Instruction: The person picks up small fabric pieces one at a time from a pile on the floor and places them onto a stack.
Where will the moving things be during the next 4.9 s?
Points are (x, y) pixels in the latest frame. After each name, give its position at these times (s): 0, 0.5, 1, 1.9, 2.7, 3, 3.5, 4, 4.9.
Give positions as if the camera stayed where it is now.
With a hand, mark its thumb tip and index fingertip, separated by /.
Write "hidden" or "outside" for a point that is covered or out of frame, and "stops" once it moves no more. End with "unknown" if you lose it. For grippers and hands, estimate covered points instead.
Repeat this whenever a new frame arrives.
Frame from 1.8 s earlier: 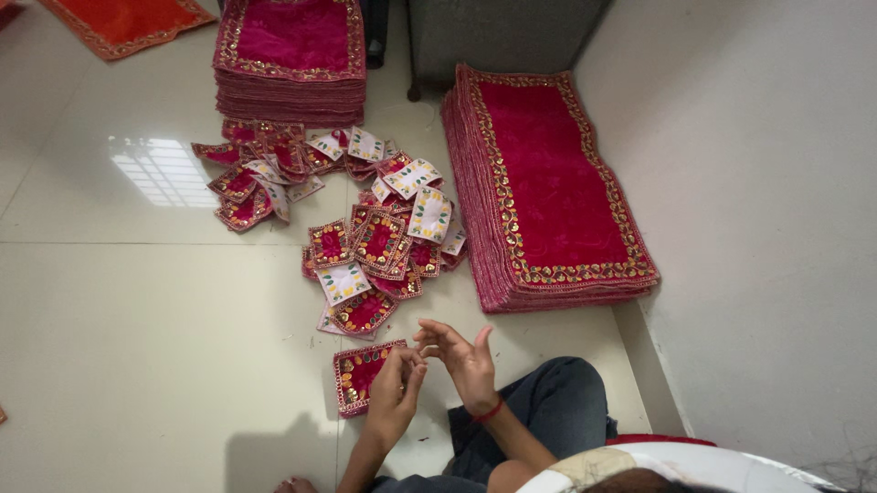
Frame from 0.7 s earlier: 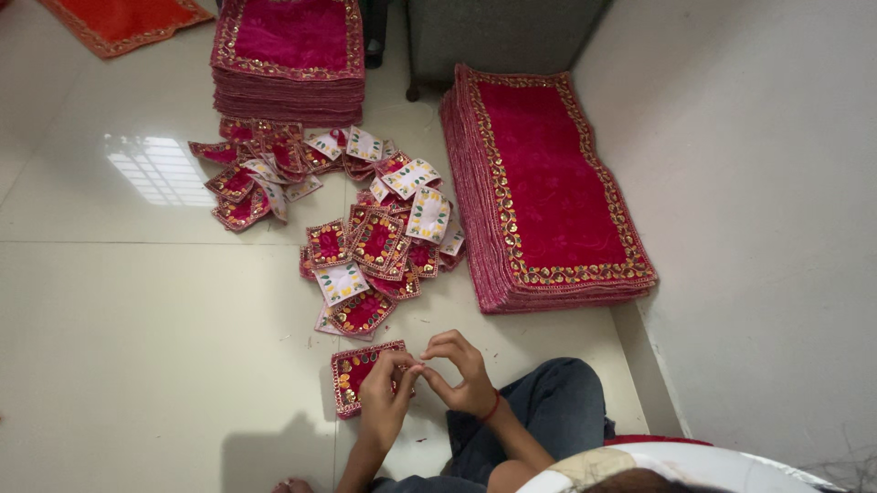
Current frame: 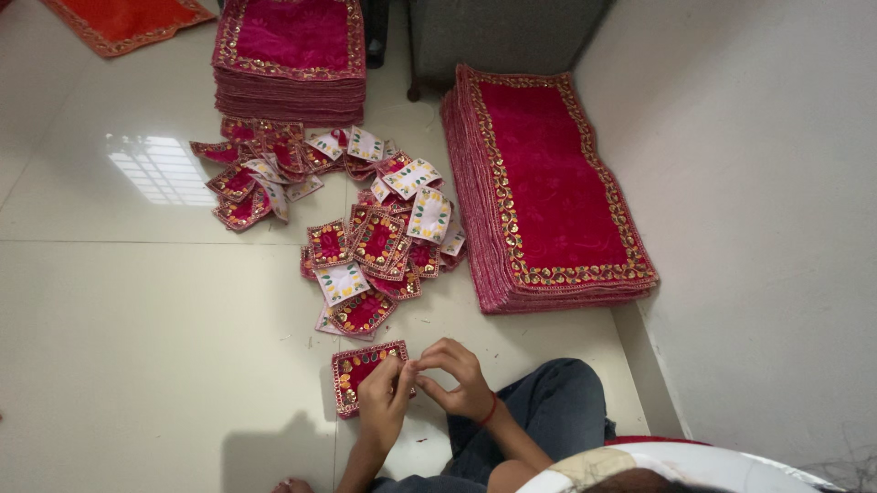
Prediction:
left hand: (410, 363)/(409, 377) (411, 363)/(409, 379) (412, 364)/(410, 380) (411, 366)/(412, 380) (397, 363)/(405, 389) (386, 363)/(398, 388) (380, 363)/(394, 387) (378, 364)/(392, 388) (343, 310)/(330, 295)
right hand: (416, 382)/(417, 365) (415, 382)/(418, 367) (416, 382)/(417, 367) (415, 384)/(416, 369) (414, 383)/(418, 373) (414, 382)/(418, 372) (415, 380)/(419, 370) (454, 335)/(457, 328) (463, 323)/(460, 316)

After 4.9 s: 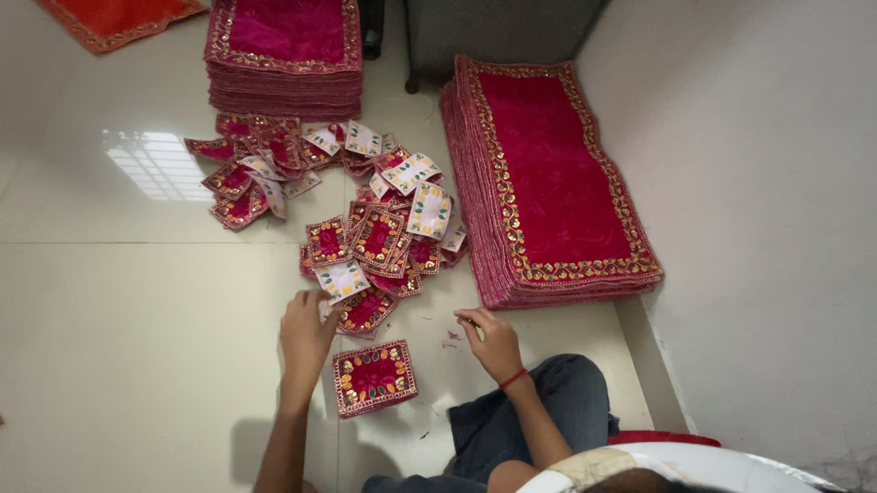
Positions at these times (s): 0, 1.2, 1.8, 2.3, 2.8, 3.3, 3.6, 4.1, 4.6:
small red embroidered fabric piece with white backing: (341, 281) (380, 372) (370, 375) (373, 376) (378, 371) (370, 378) stops
left hand: (340, 308)/(327, 294) (350, 392)/(341, 385) (339, 387)/(329, 381) (343, 389)/(336, 382) (345, 383)/(342, 378) (307, 383)/(307, 377) (304, 387)/(299, 385) (328, 404)/(322, 386) (337, 402)/(331, 383)
right hand: (462, 320)/(459, 313) (400, 366)/(408, 333) (389, 364)/(405, 323) (395, 360)/(403, 334) (403, 352)/(412, 323) (424, 331)/(426, 313) (388, 316)/(383, 305) (365, 331)/(359, 314) (400, 322)/(389, 309)

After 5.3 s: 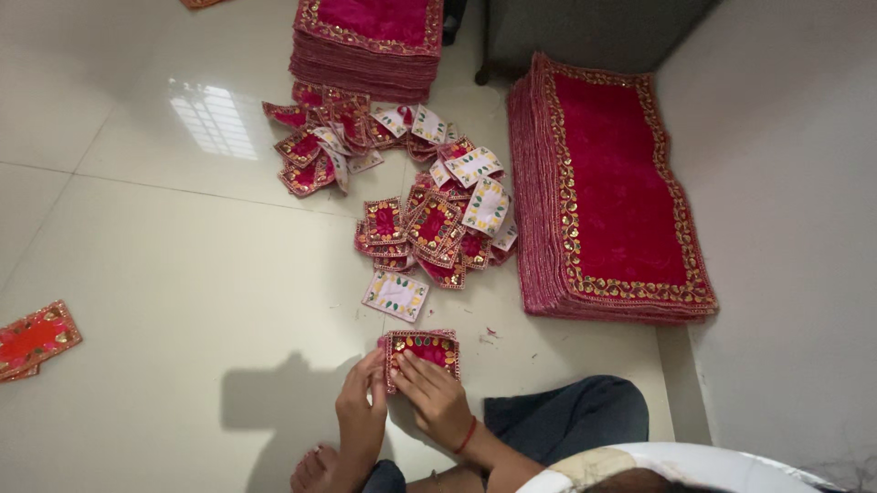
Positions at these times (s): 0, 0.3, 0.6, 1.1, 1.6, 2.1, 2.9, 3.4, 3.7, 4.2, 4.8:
small red embroidered fabric piece with white backing: (395, 294) (395, 294) (395, 294) (395, 294) (395, 294) (395, 294) (410, 271) (429, 352) (424, 358) stops
left hand: (379, 373)/(377, 350) (387, 376)/(386, 362) (388, 376)/(385, 363) (386, 376)/(384, 358) (383, 378)/(385, 358) (379, 371)/(379, 361) (377, 372)/(377, 356) (389, 385)/(382, 357) (389, 388)/(384, 353) (389, 387)/(392, 362) (403, 397)/(392, 369)
right hand: (414, 396)/(397, 368) (412, 392)/(398, 376) (407, 396)/(397, 379) (420, 367)/(426, 336) (421, 374)/(430, 335) (461, 355)/(454, 313) (437, 280)/(431, 271) (465, 350)/(466, 319) (454, 360)/(463, 325) (448, 362)/(449, 332) (440, 371)/(454, 322)

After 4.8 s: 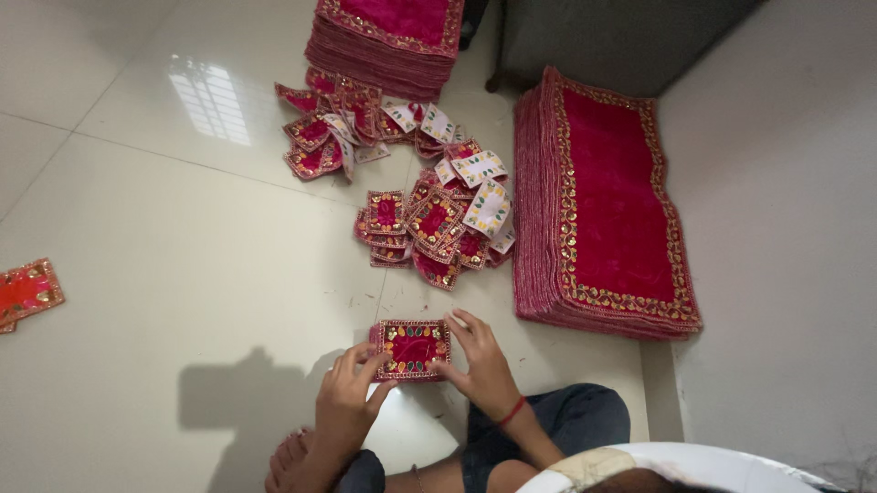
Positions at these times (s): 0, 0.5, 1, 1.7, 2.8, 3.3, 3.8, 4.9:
small red embroidered fabric piece with white backing: (434, 270) (434, 270) (434, 270) (434, 270) (434, 270) (448, 275) (413, 338) (409, 347)
left hand: (395, 383)/(387, 355) (392, 384)/(384, 356) (388, 377)/(385, 353) (409, 371)/(406, 341) (403, 366)/(400, 348) (397, 366)/(388, 348) (374, 355)/(363, 329) (379, 366)/(375, 354)
right hand: (433, 361)/(450, 314) (429, 387)/(426, 308) (426, 398)/(425, 308) (431, 361)/(425, 354) (477, 301)/(481, 298) (461, 283)/(459, 287) (445, 345)/(441, 342) (419, 367)/(431, 333)

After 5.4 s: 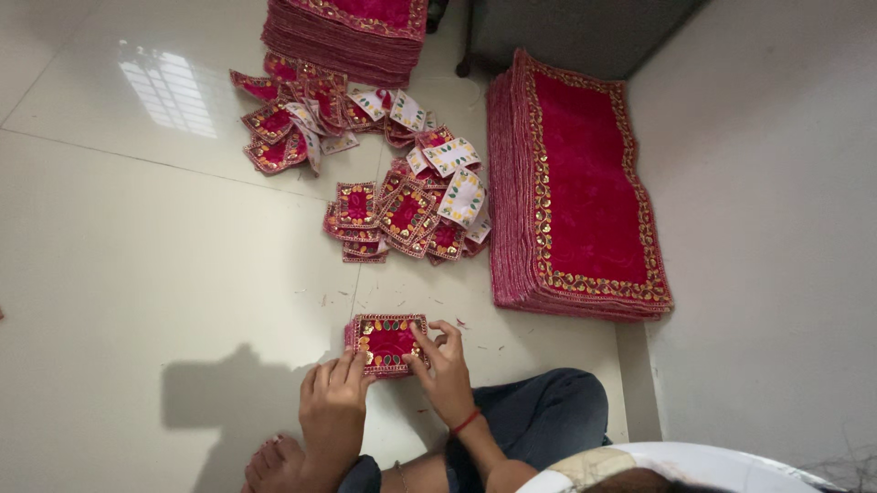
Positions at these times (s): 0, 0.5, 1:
left hand: (374, 376)/(359, 353) (377, 378)/(362, 373) (356, 349)/(338, 320)
right hand: (406, 358)/(414, 325) (411, 361)/(418, 329) (376, 236)/(380, 222)

